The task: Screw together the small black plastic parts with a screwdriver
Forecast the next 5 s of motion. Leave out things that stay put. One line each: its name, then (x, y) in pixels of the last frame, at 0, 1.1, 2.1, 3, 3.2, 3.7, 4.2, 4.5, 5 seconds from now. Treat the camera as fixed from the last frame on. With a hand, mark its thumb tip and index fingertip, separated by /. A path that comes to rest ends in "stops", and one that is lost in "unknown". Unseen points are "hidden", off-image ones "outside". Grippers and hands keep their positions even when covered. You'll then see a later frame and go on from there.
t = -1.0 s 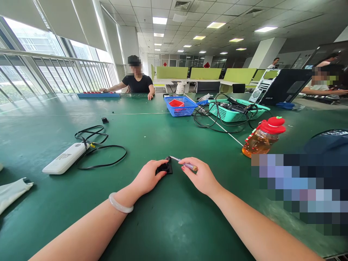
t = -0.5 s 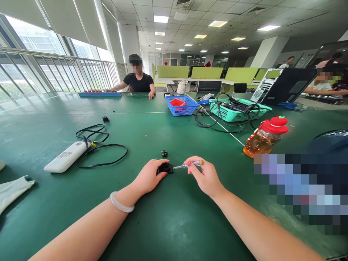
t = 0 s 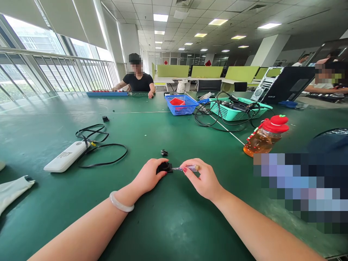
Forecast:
small screwdriver: (185, 168) (180, 177) (185, 163) (176, 161) (179, 161) (187, 154) stops
black plastic housing: (164, 167) (166, 169) (163, 166) (154, 161) (156, 163) (160, 167) (147, 181) (98, 190) (79, 199)
small black plastic insert: (164, 153) (164, 153) (164, 153) (164, 153) (159, 159) hidden hidden hidden hidden
rectangular black plastic frame: (170, 170) (170, 171) (157, 156) hidden hidden hidden hidden hidden (63, 206)
left hand: (165, 171)/(168, 161) (168, 174)/(170, 163) (154, 161)/(159, 152) (154, 163)/(157, 157) (160, 165)/(159, 154) (163, 169)/(164, 167) (151, 182)/(150, 179) (105, 189)/(105, 184) (60, 189)/(68, 182)
right hand: (184, 167)/(181, 170) (178, 178)/(175, 180) (184, 166)/(178, 164) (177, 165)/(171, 160) (181, 164)/(175, 161) (191, 153)/(185, 153) (190, 154)/(184, 153) (189, 156)/(183, 154) (189, 157)/(183, 155)

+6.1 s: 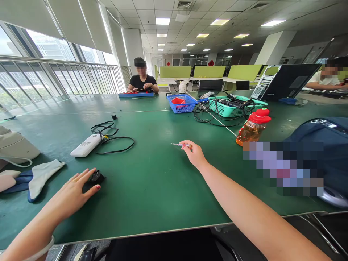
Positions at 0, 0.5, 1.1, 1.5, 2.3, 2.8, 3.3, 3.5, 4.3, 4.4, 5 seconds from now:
small screwdriver: (182, 145) (181, 146) (182, 146) (181, 146) (181, 151) (178, 162) (177, 162) (175, 164) (174, 169) (175, 166) (177, 165)
black plastic housing: (97, 178) (97, 180) (97, 180) (99, 174) (158, 151) (165, 152) stops
rectangular black plastic frame: (88, 185) (79, 186) (94, 173) (100, 172) (160, 153) hidden hidden hidden hidden hidden hidden
left hand: (97, 182)/(93, 169) (86, 184)/(78, 198) (100, 171)/(91, 160) (104, 170)/(96, 162) (158, 155)/(160, 145) (168, 157)/(169, 146) stops
right hand: (183, 146)/(179, 145) (183, 146)/(179, 146) (183, 146)/(179, 146) (183, 147)/(179, 146) (179, 151)/(179, 155) (174, 161)/(175, 165) (173, 163)/(174, 167) (172, 164)/(172, 168) (169, 169)/(171, 171) (170, 167)/(172, 170) (172, 164)/(174, 167)

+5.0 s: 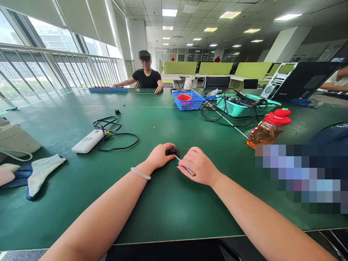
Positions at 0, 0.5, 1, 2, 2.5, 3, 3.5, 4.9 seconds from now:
small screwdriver: (185, 166) (189, 161) (191, 160) (195, 152) (193, 154) (186, 159) (190, 155) (196, 148)
small black plastic insert: hidden hidden hidden (185, 145) (185, 145) (185, 145) (185, 145) (179, 150)
right hand: (180, 165)/(182, 168) (185, 160)/(186, 164) (186, 158)/(188, 163) (192, 146)/(192, 154) (188, 149)/(189, 157) (181, 158)/(183, 163) (187, 150)/(187, 156) (196, 143)/(194, 149)

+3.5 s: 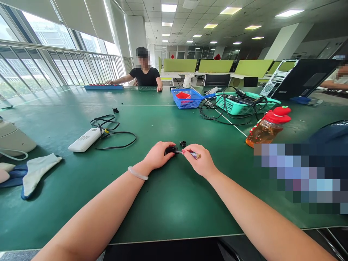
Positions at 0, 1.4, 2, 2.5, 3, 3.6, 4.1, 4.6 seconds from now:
small screwdriver: (188, 154) (194, 147) (198, 145) (196, 146) (196, 147) (195, 148) stops
black plastic housing: (170, 150) (172, 152) (176, 157) (115, 168) (79, 171) (82, 175) stops
small black plastic insert: (183, 144) (177, 149) hidden hidden hidden hidden hidden hidden
left hand: (173, 153)/(175, 145) (177, 156)/(177, 144) (179, 159)/(182, 155) (123, 169)/(125, 163) (73, 161)/(74, 158) (71, 169)/(82, 165) (71, 167)/(77, 159) (71, 170)/(71, 162)
right hand: (185, 149)/(185, 154) (194, 141)/(192, 147) (200, 138)/(197, 146) (197, 140)/(195, 147) (197, 141)/(194, 148) (195, 142)/(194, 149) stops

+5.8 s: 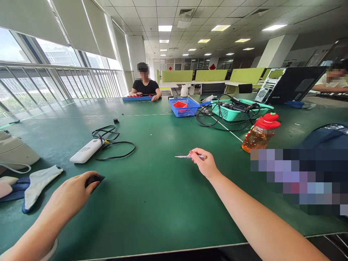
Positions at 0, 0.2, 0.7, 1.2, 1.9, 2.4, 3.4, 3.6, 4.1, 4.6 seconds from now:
small screwdriver: (191, 157) (189, 156) (184, 166) (179, 172) (181, 170) (179, 172) (187, 157) (188, 157) (185, 157) (188, 159)
black plastic housing: (95, 181) (138, 168) (169, 158) stops
rectangular black plastic frame: (99, 178) (142, 168) hidden hidden hidden hidden hidden hidden hidden hidden
left hand: (99, 178)/(100, 176) (138, 169)/(141, 164) (168, 160)/(173, 153) (168, 161)/(171, 153) stops
right hand: (190, 152)/(189, 158) (188, 152)/(187, 158) (181, 165)/(182, 171) (174, 171)/(175, 175) (175, 168)/(177, 173) (173, 171)/(176, 175) (187, 148)/(187, 159) (189, 147)/(187, 158) (181, 155)/(181, 159) (186, 153)/(186, 162)

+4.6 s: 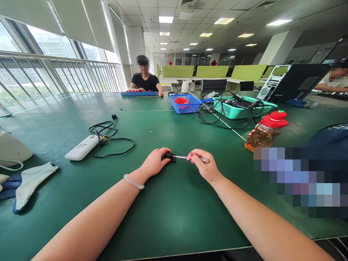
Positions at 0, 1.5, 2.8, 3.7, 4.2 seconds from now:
right hand: (189, 152)/(189, 161) (181, 155)/(181, 161) (183, 156)/(182, 163) (190, 148)/(189, 157) (189, 149)/(188, 159)

